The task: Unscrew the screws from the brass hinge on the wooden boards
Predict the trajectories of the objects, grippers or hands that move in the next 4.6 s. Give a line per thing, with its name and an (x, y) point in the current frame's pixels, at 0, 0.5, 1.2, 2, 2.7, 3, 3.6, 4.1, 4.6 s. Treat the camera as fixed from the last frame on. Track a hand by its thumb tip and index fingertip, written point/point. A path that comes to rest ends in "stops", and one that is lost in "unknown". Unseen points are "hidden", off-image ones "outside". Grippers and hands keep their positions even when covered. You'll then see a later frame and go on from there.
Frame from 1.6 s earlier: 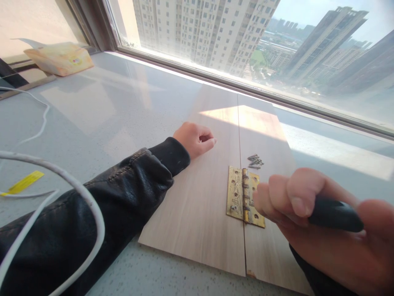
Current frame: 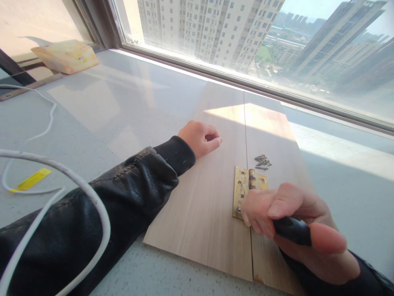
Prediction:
black-handled screwdriver: (283, 226) (276, 221) (287, 217) (287, 210) (274, 208) (296, 223) (277, 212) (281, 222) (301, 212)
right hand: (347, 248)/(279, 221) (316, 255)/(284, 210) (352, 207)/(287, 213) (317, 197)/(309, 213) (301, 206)/(278, 190) (317, 209)/(286, 227) (293, 216)/(284, 199) (297, 216)/(267, 203) (325, 199)/(316, 200)

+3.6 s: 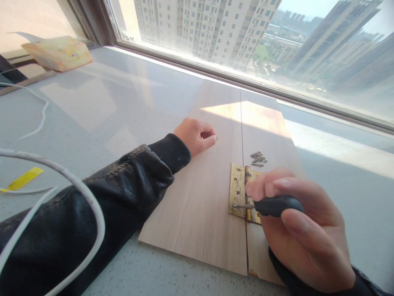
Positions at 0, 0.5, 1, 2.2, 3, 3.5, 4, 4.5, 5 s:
black-handled screwdriver: (270, 206) (274, 216) (293, 206) (271, 209) (271, 209) (270, 207) (270, 206) (274, 213) (286, 221)
right hand: (285, 210)/(276, 193) (289, 210)/(260, 198) (316, 192)/(307, 194) (291, 209)/(285, 197) (296, 206)/(283, 206) (314, 219)/(312, 251) (287, 204)/(283, 189) (303, 214)/(283, 201) (319, 237)/(291, 221)

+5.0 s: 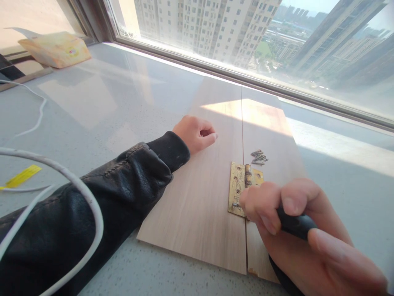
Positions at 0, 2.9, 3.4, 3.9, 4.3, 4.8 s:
black-handled screwdriver: (286, 220) hidden (275, 213) (276, 208) (276, 205) (291, 200)

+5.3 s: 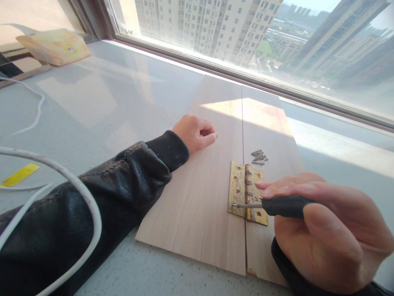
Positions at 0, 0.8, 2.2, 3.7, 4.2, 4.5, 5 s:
black-handled screwdriver: (279, 206) (278, 213) (278, 219) hidden (291, 210) (276, 214) (285, 203)
right hand: (307, 207)/(301, 196) (294, 222)/(288, 210) (326, 226)/(290, 207) unknown

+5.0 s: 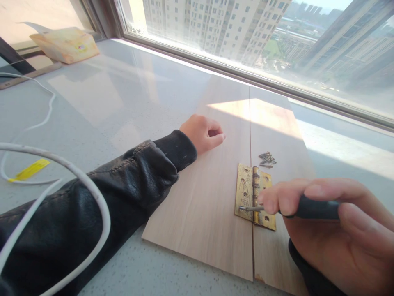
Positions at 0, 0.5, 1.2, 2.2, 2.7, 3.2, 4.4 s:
black-handled screwdriver: (300, 209) (294, 223) (371, 235) (264, 224) (265, 226) (354, 225) hidden
right hand: (337, 204)/(319, 201) (339, 235)/(317, 202) (302, 221)/(303, 233) (243, 211)/(256, 226) (246, 212)/(248, 219) (377, 218)/(348, 220) unknown

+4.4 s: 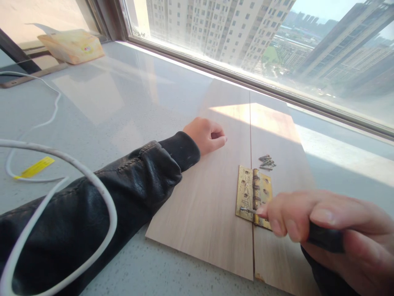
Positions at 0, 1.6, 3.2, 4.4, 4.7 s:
black-handled screwdriver: hidden hidden (335, 212) (295, 219) (310, 228)

